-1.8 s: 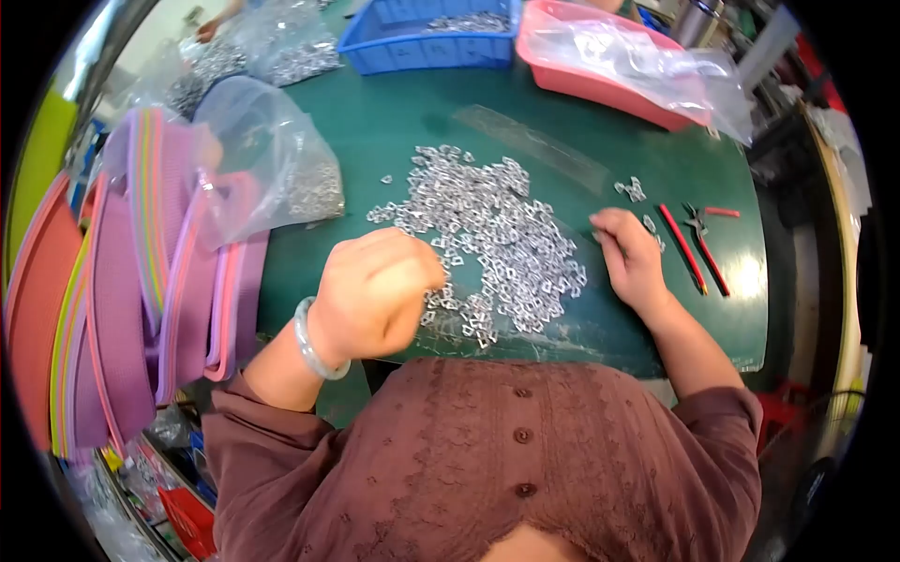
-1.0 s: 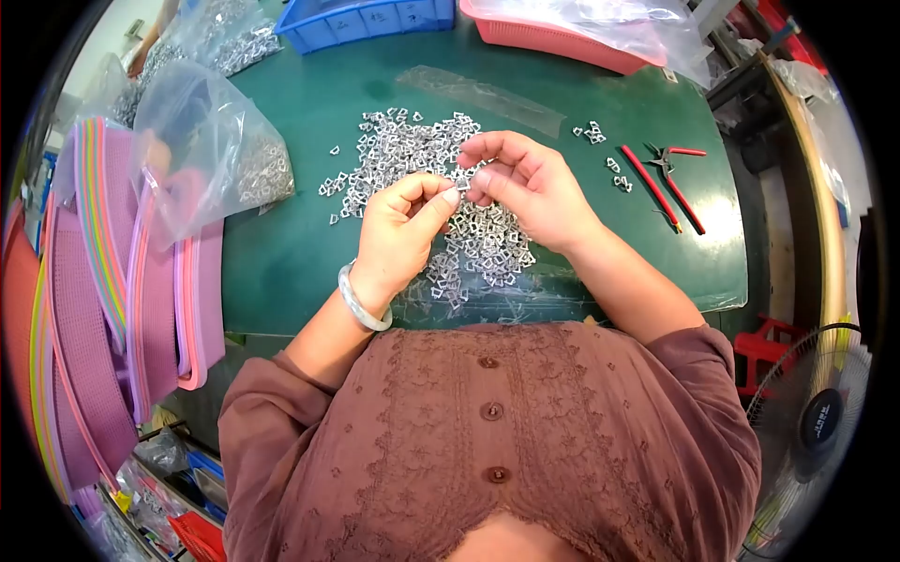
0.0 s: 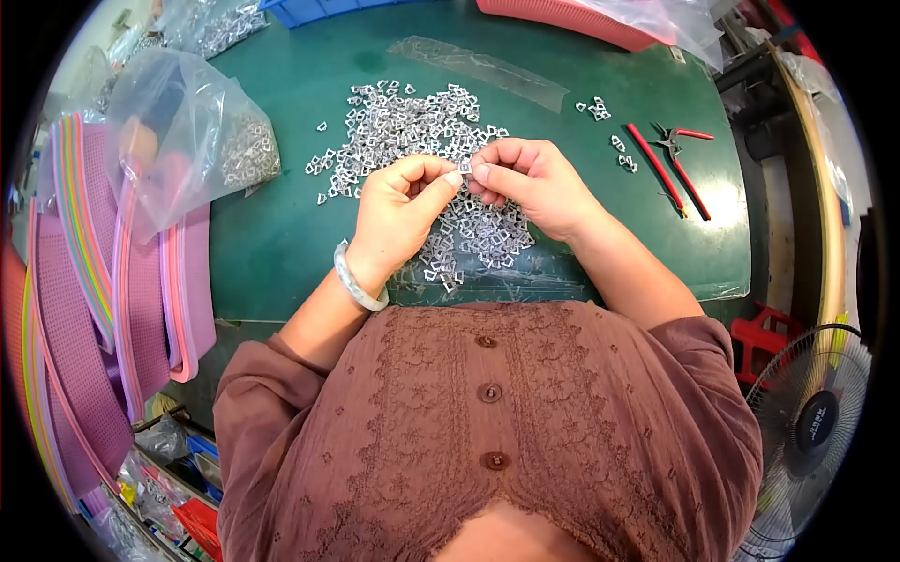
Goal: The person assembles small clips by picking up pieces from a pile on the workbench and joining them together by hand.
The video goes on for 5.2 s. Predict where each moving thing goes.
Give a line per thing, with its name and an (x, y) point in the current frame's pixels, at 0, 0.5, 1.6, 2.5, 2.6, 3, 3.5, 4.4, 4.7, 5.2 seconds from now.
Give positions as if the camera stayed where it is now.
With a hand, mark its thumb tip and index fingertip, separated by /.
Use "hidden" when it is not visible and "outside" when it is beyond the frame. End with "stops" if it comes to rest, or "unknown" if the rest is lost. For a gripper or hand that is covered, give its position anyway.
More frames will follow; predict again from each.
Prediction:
small silver metal clip: (465, 169) (463, 172) (430, 171) hidden hidden hidden hidden hidden hidden hidden
small silver metal clip: hidden hidden hidden (456, 169) (453, 173) (452, 167) (455, 170) (456, 172) (453, 174) (421, 175)
left hand: (454, 179)/(458, 175) (450, 173)/(459, 181) (419, 167)/(428, 162) (439, 173)/(456, 186) (440, 171)/(455, 181) (438, 168)/(445, 167) (439, 173)/(452, 177) (442, 177)/(451, 175) (437, 177)/(449, 174) (408, 171)/(416, 170)
right hand: (479, 171)/(470, 175) (478, 171)/(470, 177) (498, 151)/(488, 142) (471, 168)/(471, 163) (469, 172)/(468, 164) (466, 168)/(460, 172) (469, 168)/(464, 177) (468, 170)/(462, 175) (469, 174)/(461, 171) (484, 156)/(477, 146)

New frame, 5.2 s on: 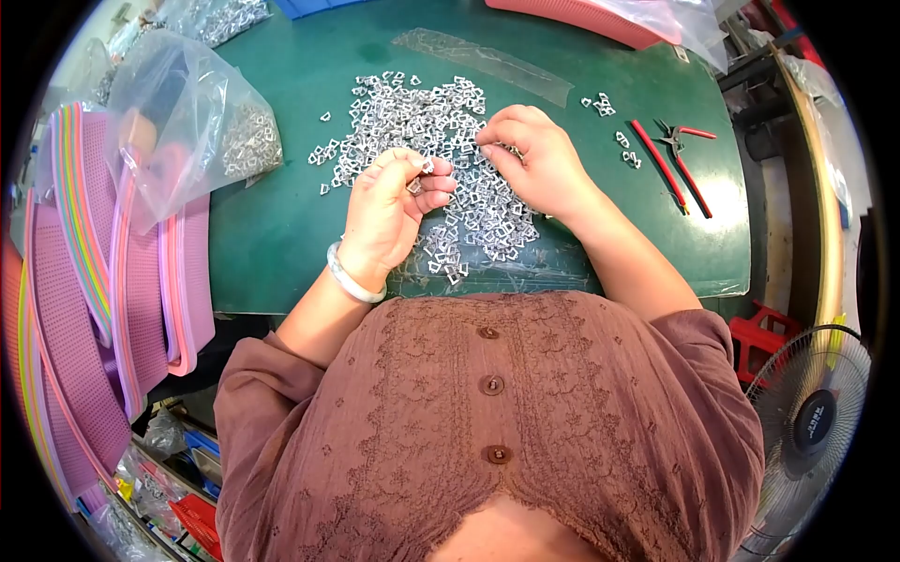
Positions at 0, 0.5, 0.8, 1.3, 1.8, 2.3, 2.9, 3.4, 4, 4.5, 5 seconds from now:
left hand: (415, 162)/(423, 160) (432, 166)/(447, 173) (441, 165)/(452, 173) (448, 170)/(457, 178) (442, 165)/(457, 176) (434, 163)/(443, 172) (421, 165)/(431, 168) (442, 155)/(442, 144) (443, 149)/(460, 154) (454, 157)/(461, 157) (451, 155)/(459, 159)
right hand: (491, 148)/(485, 138) (474, 162)/(469, 157) (473, 163)/(470, 155) (473, 164)/(465, 168) (472, 168)/(464, 167) (488, 145)/(481, 137) (476, 148)/(471, 144) (481, 137)/(480, 139) (481, 141)/(473, 143) (481, 142)/(469, 151) (476, 153)/(468, 153)

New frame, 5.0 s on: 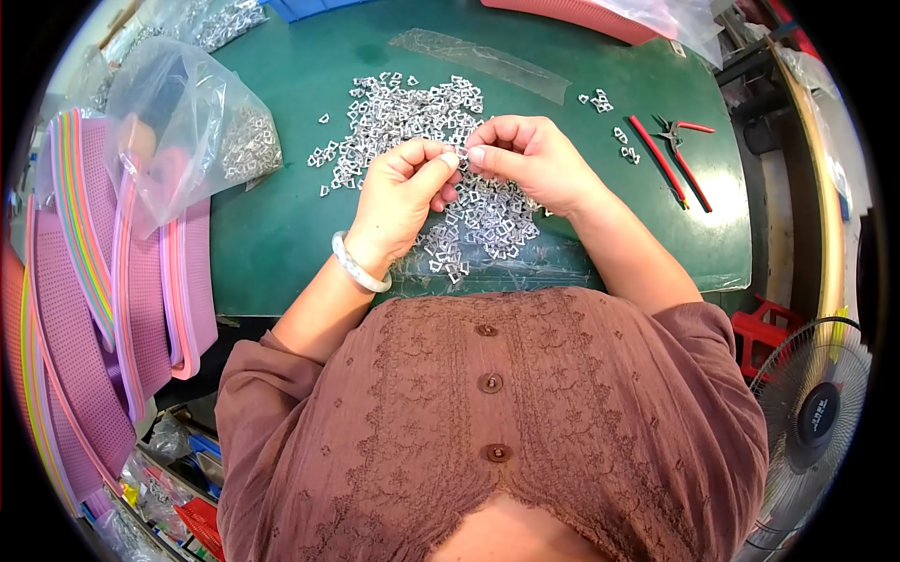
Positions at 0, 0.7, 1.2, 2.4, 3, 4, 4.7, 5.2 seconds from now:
small silver metal clip: (461, 153) (457, 155) (416, 160) hidden hidden hidden hidden hidden
small silver metal clip: hidden hidden hidden (452, 142) (456, 150) (426, 152) hidden hidden
left hand: (449, 154)/(458, 157) (440, 152)/(449, 158) (408, 154)/(417, 138) (442, 151)/(449, 153) (445, 158)/(452, 160) (416, 151)/(426, 148) (426, 152)/(433, 147) (443, 154)/(450, 151)
right hand: (474, 151)/(466, 152) (476, 159)/(469, 144) (472, 166)/(468, 162) (472, 138)/(463, 142) (470, 149)/(466, 156) (485, 132)/(479, 128) (477, 140)/(474, 136) (468, 132)/(469, 135)

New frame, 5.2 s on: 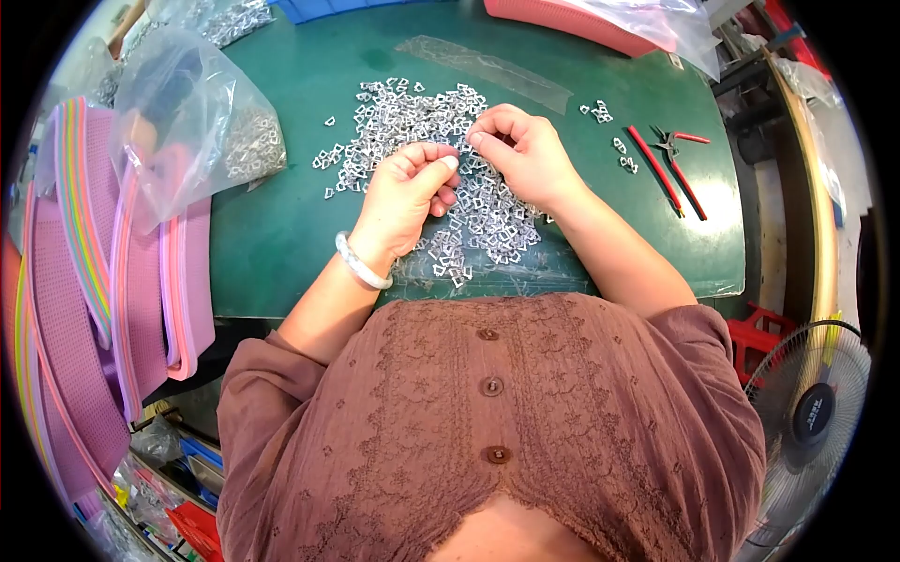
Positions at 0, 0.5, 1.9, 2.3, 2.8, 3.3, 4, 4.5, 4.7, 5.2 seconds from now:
small silver metal clip: (467, 142) (456, 153) (464, 154) (466, 160) (464, 161) (464, 159) hidden hidden hidden hidden
left hand: (451, 160)/(457, 156) (450, 157)/(456, 164) (452, 159)/(460, 169) (454, 160)/(461, 168) (447, 160)/(461, 158) (446, 159)/(457, 159) (416, 153)/(430, 146) (430, 160)/(440, 151) (432, 163)/(444, 149) (436, 161)/(447, 159)
right hand: (475, 139)/(476, 141) (472, 148)/(466, 153) (478, 152)/(473, 157) (477, 154)/(474, 160) (478, 159)/(473, 157) (483, 151)/(475, 150) (477, 169)/(470, 163) (478, 168)/(469, 163) (478, 168)/(468, 162) (473, 159)/(471, 155)

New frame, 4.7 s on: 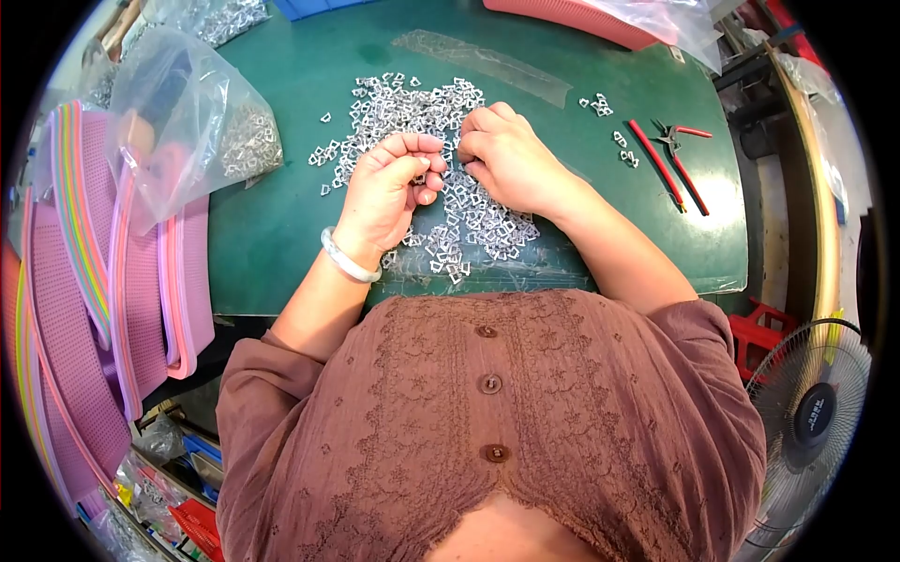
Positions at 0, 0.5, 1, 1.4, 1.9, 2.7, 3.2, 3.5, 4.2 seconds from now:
left hand: (428, 158)/(439, 144) (431, 156)/(443, 154) (452, 154)/(455, 162) (445, 156)/(450, 165) (448, 163)/(451, 161) (170, 119)/(179, 92) (207, 194)/(189, 142) (336, 269)/(325, 227) unknown
right hand: (475, 163)/(464, 157) (469, 153)/(467, 150) (476, 145)/(473, 149) (475, 148)/(467, 154) (475, 162)/(465, 154) (479, 156)/(474, 150) (639, 220)/(638, 206) (692, 252)/(695, 240) (694, 238)/(704, 219)

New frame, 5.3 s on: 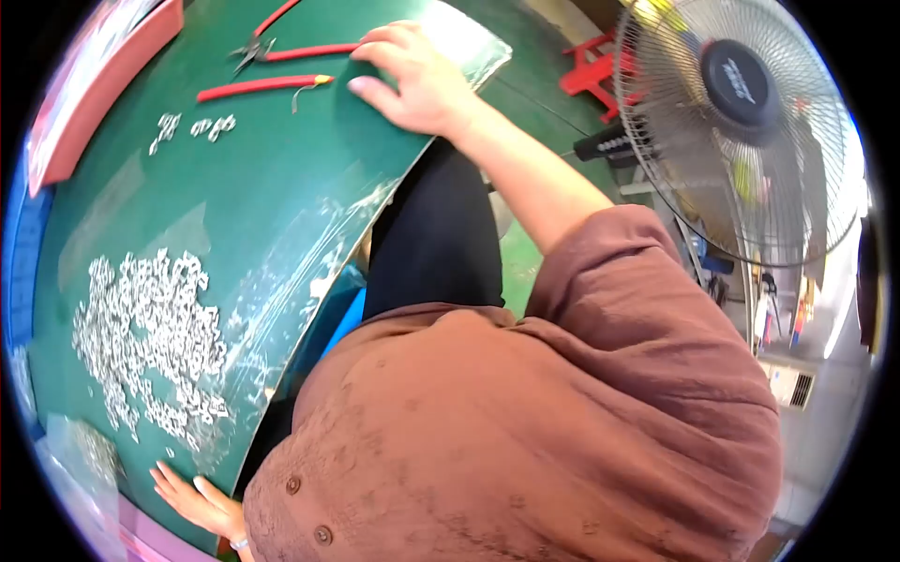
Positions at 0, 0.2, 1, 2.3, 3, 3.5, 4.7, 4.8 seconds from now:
left hand: (192, 476)/(157, 463) (193, 476)/(158, 463) (646, 273)/(590, 156) (118, 383)/(110, 367) (90, 346)/(92, 335) (100, 350)/(101, 337) (91, 354)/(93, 346) (92, 353)/(94, 344)
right hand: (358, 87)/(361, 60) (367, 84)/(371, 54) (208, 495)/(200, 496) (121, 258)/(112, 256) (124, 289)/(124, 289) (119, 303)/(119, 304) (94, 337)/(96, 334) (94, 336)/(97, 332)

